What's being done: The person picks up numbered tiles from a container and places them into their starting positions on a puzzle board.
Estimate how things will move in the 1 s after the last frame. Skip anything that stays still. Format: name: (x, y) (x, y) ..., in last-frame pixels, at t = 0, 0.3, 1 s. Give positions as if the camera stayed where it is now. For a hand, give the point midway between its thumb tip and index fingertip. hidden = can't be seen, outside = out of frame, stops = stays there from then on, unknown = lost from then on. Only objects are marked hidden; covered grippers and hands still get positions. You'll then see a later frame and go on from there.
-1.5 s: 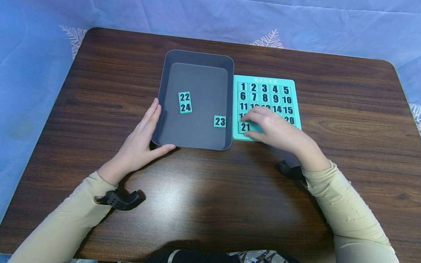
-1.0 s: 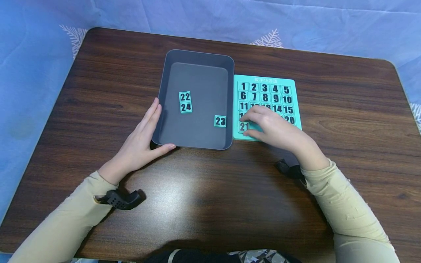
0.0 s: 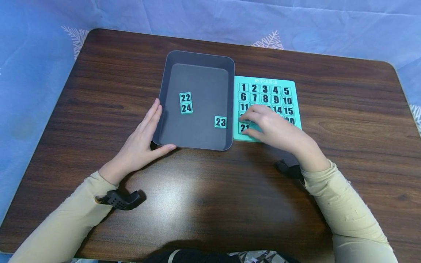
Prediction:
right hand: (246, 128) (243, 116) (197, 89)

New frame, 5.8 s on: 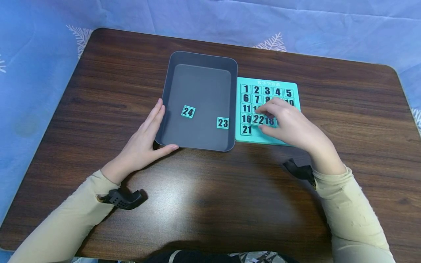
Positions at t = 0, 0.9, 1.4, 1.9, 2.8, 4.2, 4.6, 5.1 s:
teal number 22 tile: (259, 120) (260, 128) (259, 130) (259, 131) (259, 131) hidden hidden hidden
right hand: (263, 122) (265, 130) (264, 132) (263, 132) (263, 132) (221, 123) stops

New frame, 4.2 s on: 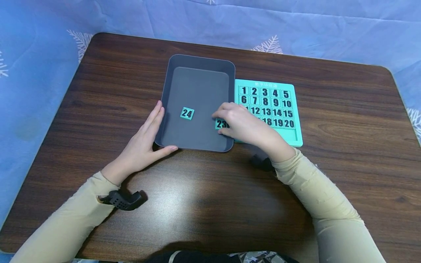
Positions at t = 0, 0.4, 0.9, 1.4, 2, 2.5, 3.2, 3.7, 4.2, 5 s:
teal number 23 tile: (221, 124) (221, 125) (217, 124) (229, 122) (262, 125) (270, 132) stops
right hand: (220, 124) (220, 125) (218, 125) (229, 123) (263, 127) (270, 133) stops

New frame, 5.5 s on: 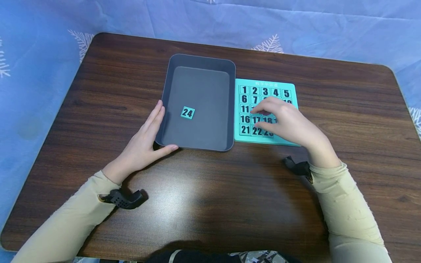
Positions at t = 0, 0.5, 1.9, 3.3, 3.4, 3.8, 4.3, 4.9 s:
teal number 24 tile: (187, 113) (187, 113) (187, 112) (196, 115) (201, 114) (217, 117) (230, 117) (254, 120)
right hand: (258, 121) (225, 116) (192, 111) (202, 115) (206, 116) (223, 118) (236, 119) (260, 121)

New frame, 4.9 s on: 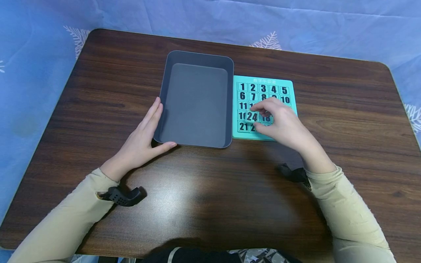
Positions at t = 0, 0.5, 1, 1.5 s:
teal number 24 tile: (252, 117) (268, 122) (278, 127) (278, 129)
right hand: (258, 118) (274, 122) (284, 127) (285, 130)

